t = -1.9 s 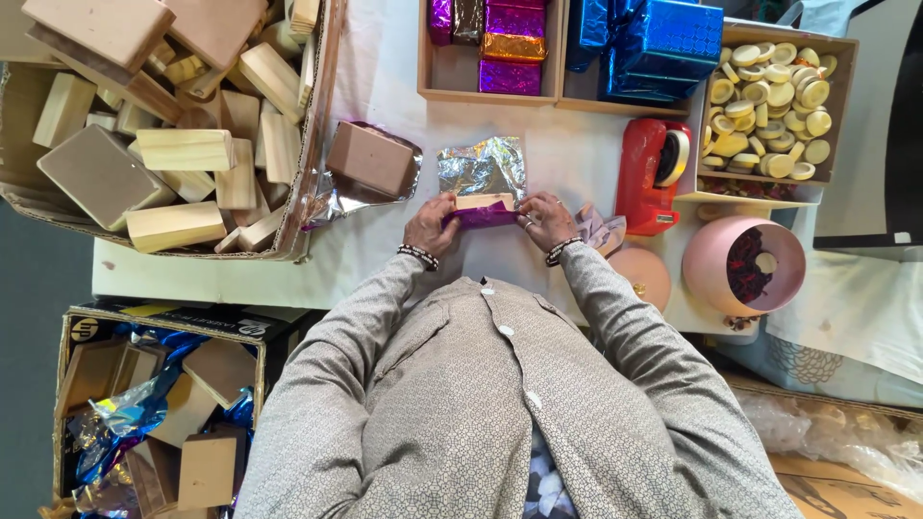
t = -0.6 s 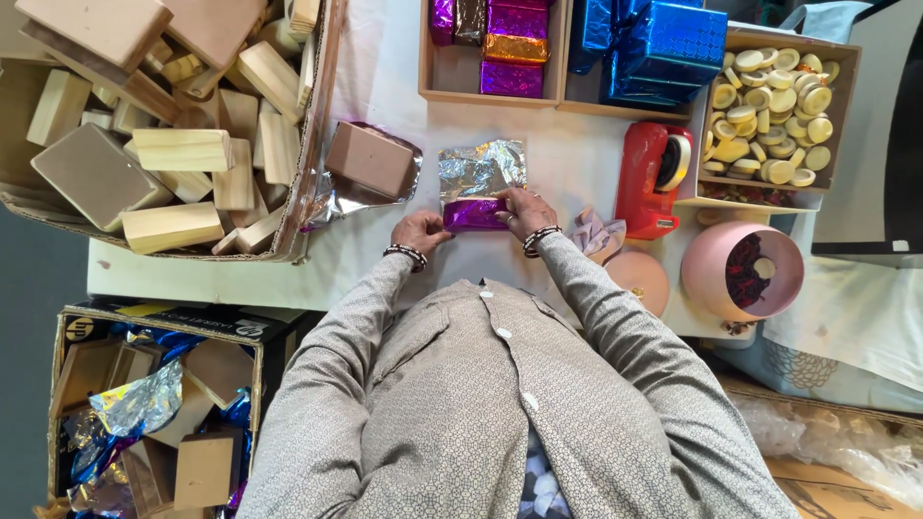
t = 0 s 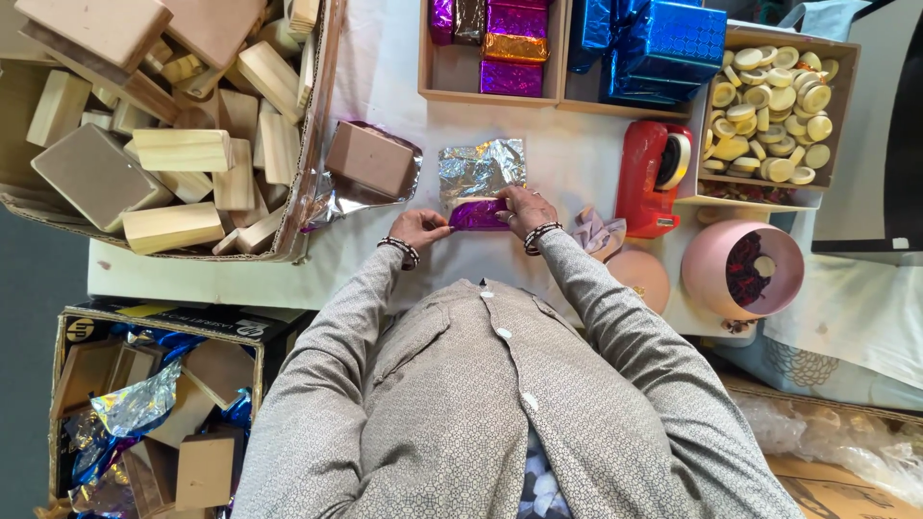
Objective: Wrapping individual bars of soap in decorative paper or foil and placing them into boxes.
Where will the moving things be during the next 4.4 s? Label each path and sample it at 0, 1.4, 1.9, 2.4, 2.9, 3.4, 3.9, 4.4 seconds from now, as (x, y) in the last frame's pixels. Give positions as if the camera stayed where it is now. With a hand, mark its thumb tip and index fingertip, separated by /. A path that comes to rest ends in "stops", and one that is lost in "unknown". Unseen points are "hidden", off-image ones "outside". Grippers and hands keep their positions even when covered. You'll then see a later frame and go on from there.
left hand: (450, 231)/(446, 226) (448, 231)/(443, 229) (444, 228)/(440, 226) (440, 226)/(436, 227) (482, 213)/(482, 185) (481, 203)/(477, 199) (485, 217)/(495, 201) (486, 217)/(490, 195)
right hand: (497, 218)/(499, 197) (500, 219)/(500, 198) (499, 220)/(500, 199) (499, 219)/(501, 200) (500, 217)/(500, 199) (502, 216)/(501, 200) (541, 179)/(536, 176) (497, 220)/(495, 199)

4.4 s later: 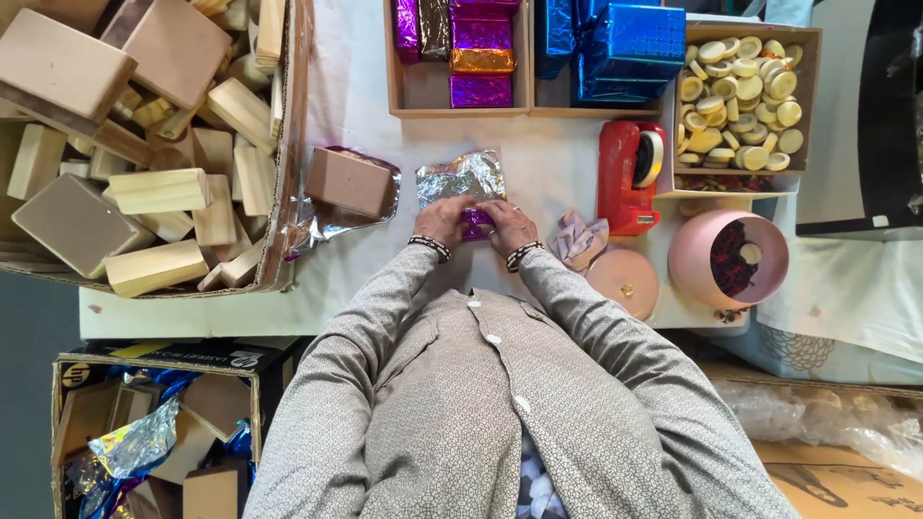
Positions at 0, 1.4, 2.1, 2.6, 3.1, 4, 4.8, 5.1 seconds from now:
purple and silver foil wrapper: (463, 192) (459, 192) (460, 192) (460, 190) (466, 195) (469, 197) (471, 211) (466, 215)
left hand: (470, 225)/(472, 203) (465, 222)/(463, 214) (462, 204)/(454, 198) (467, 214)/(469, 200) (469, 233)/(466, 202) (444, 181)/(449, 152) (458, 208)/(458, 201) (461, 223)/(460, 213)
right hand: (481, 227)/(477, 206) (486, 232)/(471, 198) (478, 214)/(478, 204) (485, 213)/(485, 197) (516, 187)/(515, 190) (475, 236)/(468, 214) (478, 233)/(467, 211) (482, 229)/(472, 214)

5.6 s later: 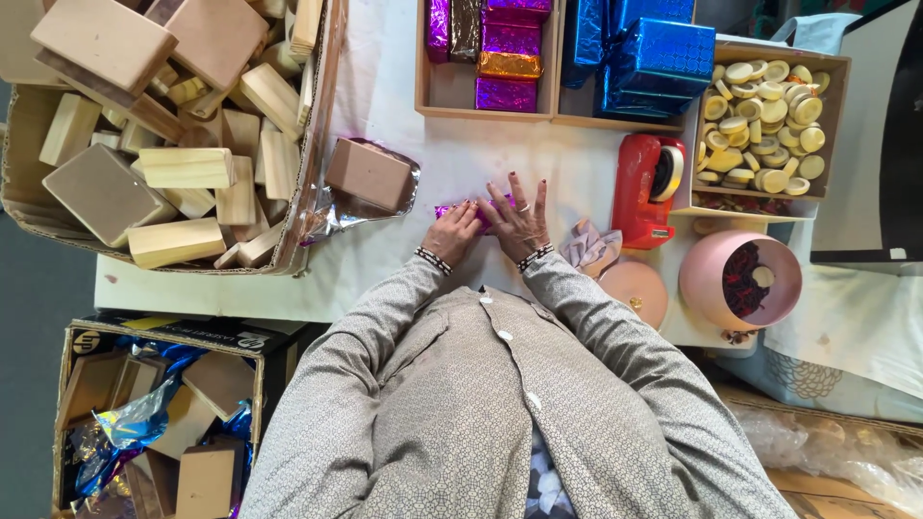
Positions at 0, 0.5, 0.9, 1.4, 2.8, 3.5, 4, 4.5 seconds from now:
small torn foil scrap: hidden hidden hidden (518, 187) (518, 187) (527, 198) (552, 199) hidden
right hand: (481, 226)/(481, 195) (523, 227)/(519, 225) (502, 195)/(518, 189) (570, 203)/(576, 209) (500, 233)/(486, 199) (530, 203)/(528, 200) (557, 204)/(554, 199) (619, 245)/(614, 236)

